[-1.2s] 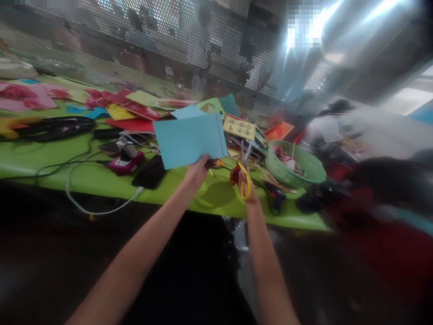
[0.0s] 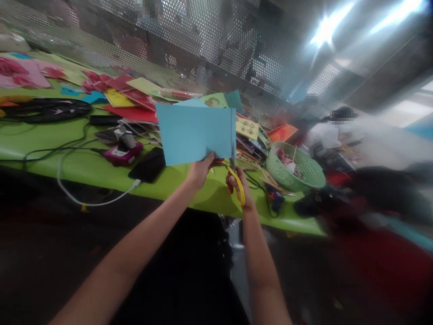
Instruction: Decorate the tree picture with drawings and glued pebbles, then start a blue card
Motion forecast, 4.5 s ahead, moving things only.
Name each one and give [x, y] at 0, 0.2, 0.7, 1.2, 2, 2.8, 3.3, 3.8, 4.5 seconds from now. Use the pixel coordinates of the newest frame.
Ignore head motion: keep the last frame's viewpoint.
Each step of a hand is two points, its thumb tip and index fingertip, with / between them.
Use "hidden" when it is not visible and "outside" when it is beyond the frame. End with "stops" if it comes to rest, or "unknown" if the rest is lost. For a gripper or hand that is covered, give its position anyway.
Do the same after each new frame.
light blue paper card: [196, 134] [196, 134] [196, 136] [196, 136] [196, 138] [196, 139] [200, 144] [201, 146] [205, 149]
left hand: [215, 153]/[216, 155] [215, 153]/[216, 155] [216, 154]/[215, 155] [216, 155]/[215, 156] [216, 156]/[217, 159] [216, 158]/[217, 163] [218, 163]/[218, 171] [218, 164]/[219, 170] [221, 168]/[221, 175]

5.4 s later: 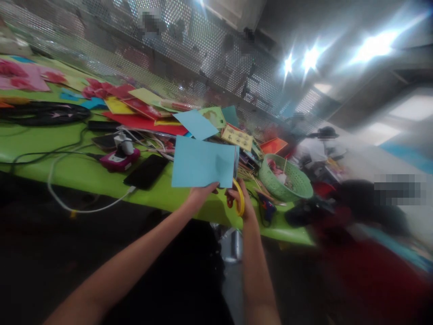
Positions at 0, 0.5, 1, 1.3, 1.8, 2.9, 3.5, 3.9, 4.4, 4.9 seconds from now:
light blue paper card: [204, 163] [204, 166] [204, 167] [204, 169] [203, 169] [190, 198] [198, 195] stops
yellow-handled scissors: [237, 186] [237, 188] [236, 188] [237, 185] [236, 186] [238, 167] stops
thin blue paper strip: hidden hidden hidden hidden hidden [215, 179] [220, 176] [229, 185] [242, 199] hidden
left hand: [218, 184]/[216, 188] [218, 186]/[216, 189] [219, 186]/[217, 190] [218, 189]/[216, 195] [217, 190]/[214, 194] [204, 208]/[202, 228] [192, 229]/[199, 231] [192, 217]/[201, 204] [195, 212]/[204, 202] [188, 200]/[195, 190]
right hand: [228, 191]/[232, 183] [228, 190]/[232, 182] [229, 190]/[232, 181] [232, 185]/[234, 179] [231, 186]/[232, 181] [239, 168]/[237, 163] [226, 180]/[225, 182] [228, 181]/[226, 182] [252, 197]/[249, 200] [225, 177]/[224, 179]

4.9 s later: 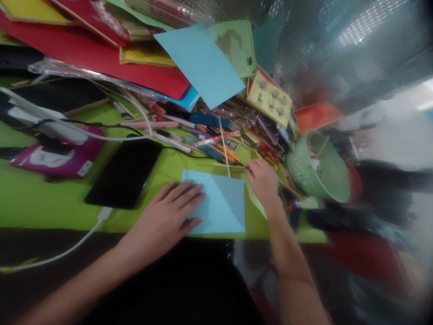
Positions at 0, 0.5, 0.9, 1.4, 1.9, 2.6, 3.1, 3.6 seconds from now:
thin wooden stick: [232, 166] [208, 173] [207, 172] [216, 174] stops
thin wooden stick: [225, 147] [225, 147] [225, 147] [223, 139] [231, 138] stops
left hand: [199, 218]/[208, 198] [198, 207]/[203, 190] [199, 201]/[203, 182] [198, 197]/[203, 179] [198, 197]/[203, 179] [198, 197]/[201, 179] [197, 194]/[203, 177] [198, 198]/[202, 179]
right hand: [247, 170]/[244, 170] [230, 181]/[224, 179] [228, 181]/[220, 177] [238, 165]/[233, 166] [243, 178]/[240, 178] [242, 177]/[239, 178] [245, 179]/[242, 180] [244, 180]/[242, 182]

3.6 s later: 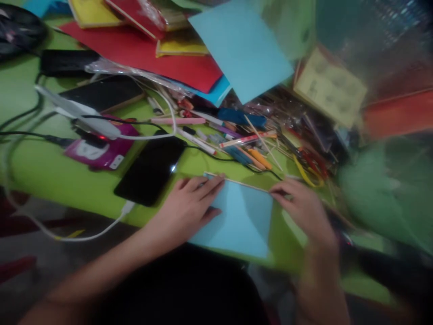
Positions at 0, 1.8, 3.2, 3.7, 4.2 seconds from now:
thin wooden stick: [240, 183] [245, 169] stops
dark blue glue gun: [342, 237] [426, 284] [251, 194] [268, 201] [306, 225]
right hand: [274, 193]/[270, 195] [397, 286]/[409, 282] [250, 207]/[245, 205] [273, 219]/[259, 212] [305, 236]/[283, 226]

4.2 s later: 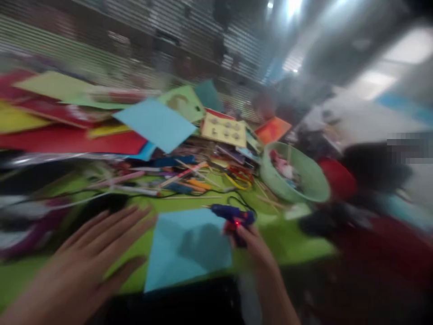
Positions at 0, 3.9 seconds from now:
right hand: [235, 226]/[225, 229] [251, 233]/[232, 228]

